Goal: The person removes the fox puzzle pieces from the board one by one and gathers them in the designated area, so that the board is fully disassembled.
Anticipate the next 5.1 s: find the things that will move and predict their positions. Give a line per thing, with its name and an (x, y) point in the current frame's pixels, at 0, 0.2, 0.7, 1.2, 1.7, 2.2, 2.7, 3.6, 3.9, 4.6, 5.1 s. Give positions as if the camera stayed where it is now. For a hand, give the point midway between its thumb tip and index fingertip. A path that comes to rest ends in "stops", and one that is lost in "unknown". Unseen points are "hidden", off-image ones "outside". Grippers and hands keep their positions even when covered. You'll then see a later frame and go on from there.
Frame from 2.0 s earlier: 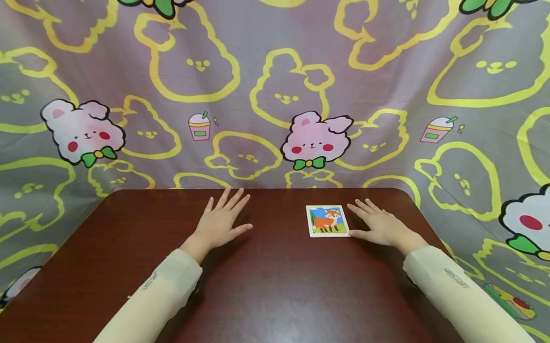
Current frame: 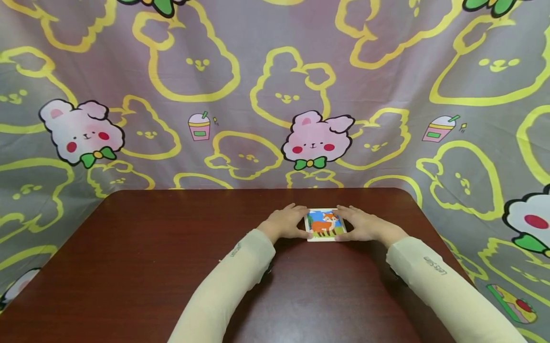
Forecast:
wooden fox puzzle board: (326, 225) (323, 227) (318, 232) (308, 240) (295, 249) (286, 259) (285, 268) stops
puzzle piece with sky and treetop: (314, 216) (312, 218) (307, 222) (297, 230) (283, 237) (274, 248) (271, 256) stops
puzzle piece with sky and fox ear: (325, 216) (322, 218) (317, 222) (307, 230) (295, 237) (285, 247) (284, 254) stops
puzzle piece with fox head: (334, 216) (332, 218) (328, 222) (318, 230) (306, 237) (298, 246) (297, 253) stops
left hand: (311, 223) (309, 225) (302, 230) (291, 239) (276, 248) (266, 260) (263, 267) stops
right hand: (333, 225) (332, 227) (329, 234) (321, 242) (312, 251) (305, 261) (303, 269) (296, 262) (284, 259) (273, 259) (273, 259)

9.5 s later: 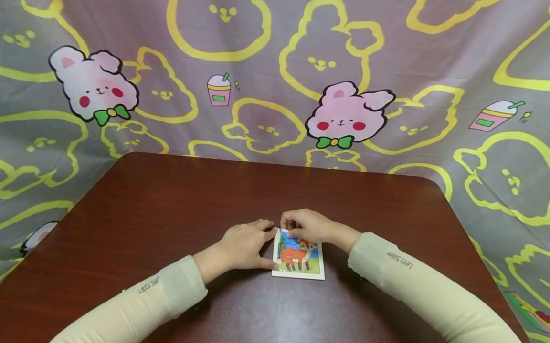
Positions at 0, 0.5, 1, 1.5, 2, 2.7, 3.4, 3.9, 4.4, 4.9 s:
puzzle piece with sky and treetop: (286, 237) (288, 231) (294, 234) (307, 232) (322, 229) (341, 222) stops
right hand: (285, 234) (289, 229) (296, 231) (310, 229) (323, 225) (341, 219) (340, 219) (330, 219) (301, 235) (296, 242)

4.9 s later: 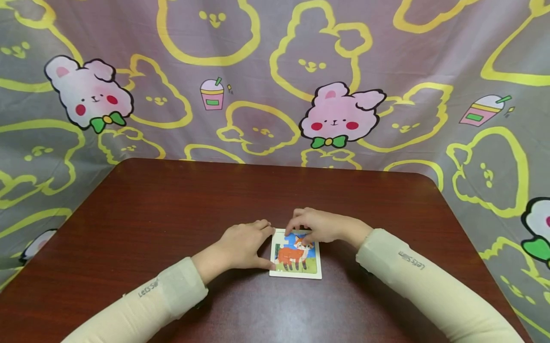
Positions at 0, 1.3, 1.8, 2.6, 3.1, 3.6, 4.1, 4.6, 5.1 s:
puzzle piece with sky and fox ear: (295, 239) (294, 237) (294, 238) (303, 233) (321, 224) (336, 215) (346, 213) (352, 218) (354, 220)
right hand: (292, 242) (293, 240) (293, 240) (301, 233) (317, 224) (334, 214) (344, 212) (351, 215) (353, 218)

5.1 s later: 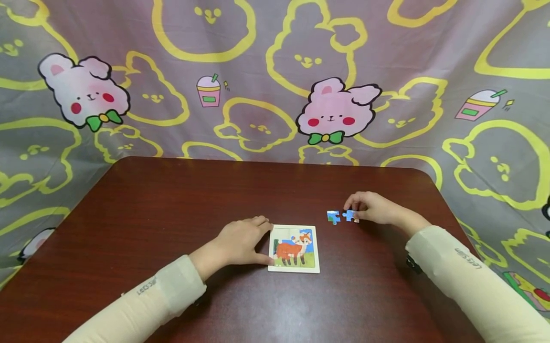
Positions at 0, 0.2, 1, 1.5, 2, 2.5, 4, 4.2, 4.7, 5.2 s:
puzzle piece with fox head: (306, 235) (306, 235) (306, 235) (306, 235) (306, 235) (306, 235) (305, 234) (305, 234) (305, 233) (322, 224)
right hand: (350, 213) (351, 215) (350, 215) (341, 214) (309, 234) (302, 243) (302, 239) (300, 237) (301, 233) (317, 222)

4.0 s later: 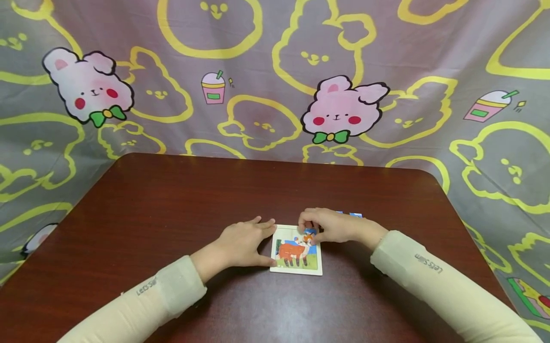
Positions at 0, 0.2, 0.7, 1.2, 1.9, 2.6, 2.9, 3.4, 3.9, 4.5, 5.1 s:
puzzle piece with fox head: (309, 234) (309, 234) (310, 233) (327, 224) (354, 213) (374, 211) (376, 213) (377, 217) stops
right hand: (305, 239) (304, 238) (305, 233) (321, 223) (348, 212) (370, 209) (372, 212) (374, 215) (373, 217) (369, 212) (324, 225)

